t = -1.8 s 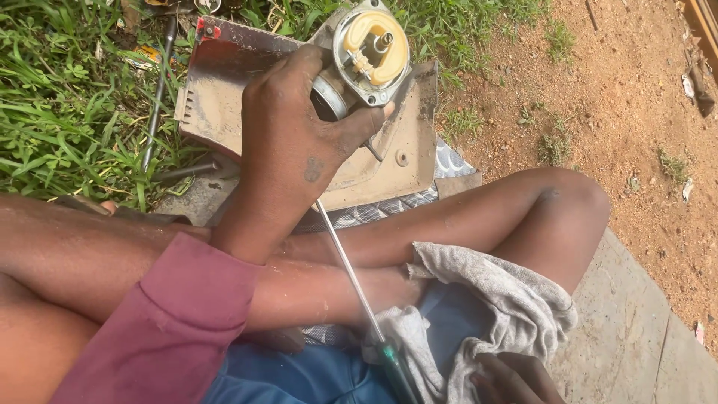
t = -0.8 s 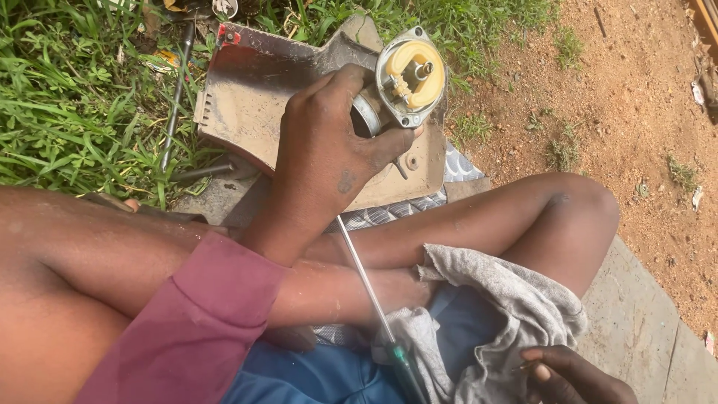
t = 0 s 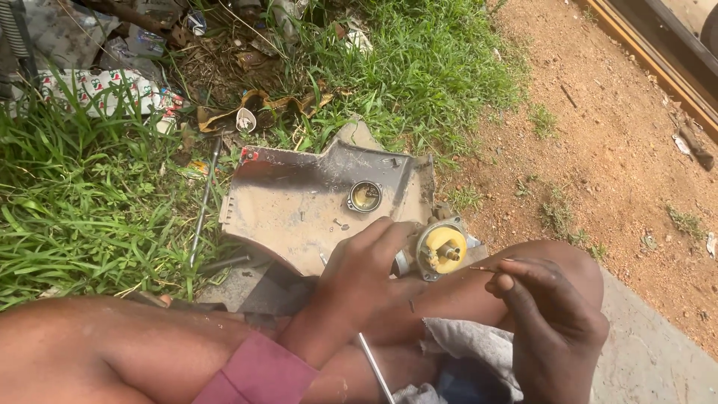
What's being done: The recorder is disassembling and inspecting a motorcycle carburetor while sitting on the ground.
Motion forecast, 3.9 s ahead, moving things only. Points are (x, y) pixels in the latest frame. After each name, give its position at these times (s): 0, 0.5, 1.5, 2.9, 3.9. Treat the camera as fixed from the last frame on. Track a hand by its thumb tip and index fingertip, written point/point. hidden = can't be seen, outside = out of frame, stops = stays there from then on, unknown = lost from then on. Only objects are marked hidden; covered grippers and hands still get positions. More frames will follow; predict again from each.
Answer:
metal carburetor with yellow float: (438, 247) (443, 254) (449, 258) stops
small brass carburetor jet: (484, 268) (469, 259) (464, 277) (468, 277) (474, 279)
right hand: (502, 285)/(504, 267) (488, 273)/(494, 258) (473, 297)/(475, 280) (479, 294)/(477, 281) (481, 299)/(485, 278)

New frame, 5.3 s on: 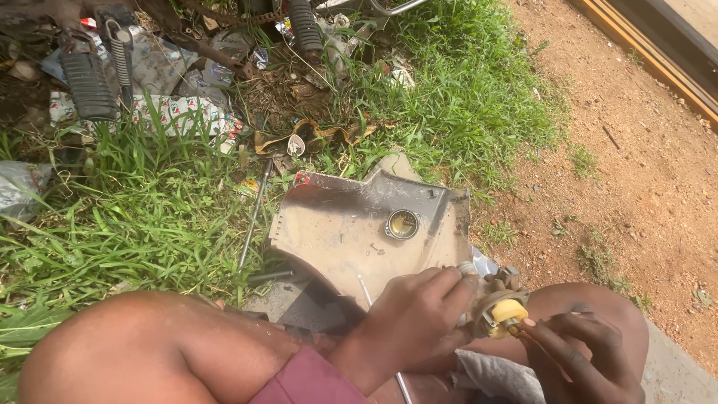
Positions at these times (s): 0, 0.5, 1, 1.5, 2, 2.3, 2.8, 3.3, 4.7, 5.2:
metal carburetor with yellow float: (498, 305) (499, 309) (497, 310) (497, 311) (499, 312) (499, 312) (499, 315) (500, 315) (211, 121) (300, 140)
left hand: (465, 334)/(474, 281) (463, 336)/(474, 285) (463, 339)/(471, 288) (465, 340)/(471, 292) (466, 342)/(473, 290) (465, 342)/(474, 291) (468, 343)/(473, 293) (468, 344)/(472, 298) (280, 149)/(226, 118) (342, 181)/(299, 125)
right hand: (524, 346)/(535, 326) (522, 351)/(531, 333) (517, 348)/(529, 333) (517, 346)/(525, 338) (520, 350)/(525, 335) (519, 351)/(531, 333) (519, 351)/(525, 335) (521, 353)/(530, 338) unknown

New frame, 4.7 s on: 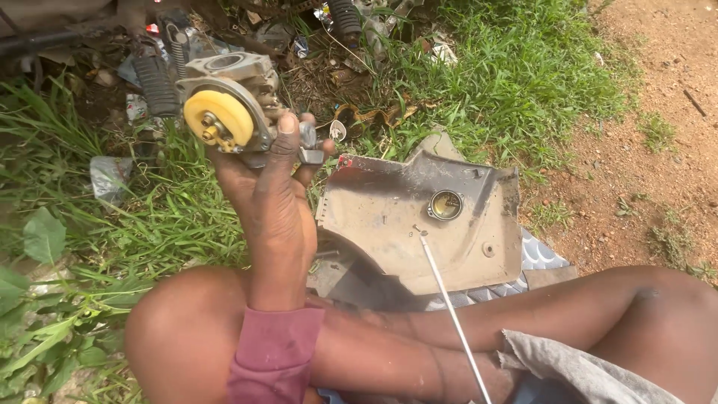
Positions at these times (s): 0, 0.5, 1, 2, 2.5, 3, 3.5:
metal carburetor with yellow float: (233, 105) (313, 116) (314, 136) (428, 184) (307, 148) stops
long green-handled screwdriver: hidden hidden (481, 222) (514, 108) (396, 286) (389, 294) (386, 298)
left hand: (295, 126)/(248, 102) (353, 152)/(313, 103) (264, 130)/(298, 113) (392, 175)/(428, 170) (269, 153)/(304, 142) (278, 150)/(315, 142) (280, 151)/(310, 144)

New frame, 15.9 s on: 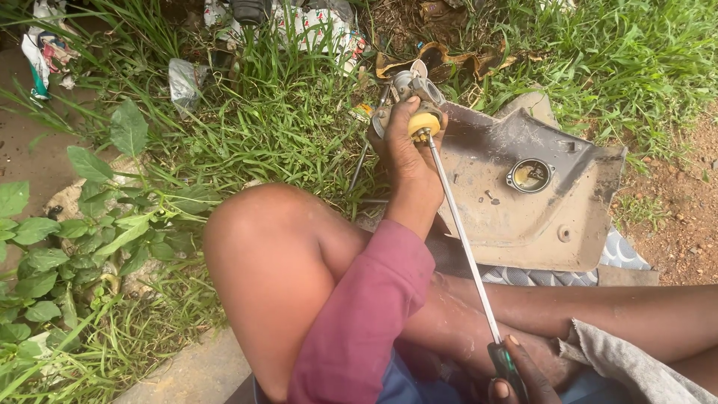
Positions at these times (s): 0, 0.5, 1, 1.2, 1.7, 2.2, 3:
metal carburetor with yellow float: (412, 108) (416, 107) (417, 122) (401, 113) (413, 117) (416, 119) (408, 120)
long green-handled screwdriver: hidden hidden (462, 269) (482, 296) (470, 277) (471, 276) (462, 279)
left hand: (412, 100)/(387, 106) (421, 105)/(386, 101) (406, 115)/(402, 112) (391, 103)/(390, 104) (409, 102)/(395, 104) (415, 105)/(383, 112) (407, 106)/(377, 112)

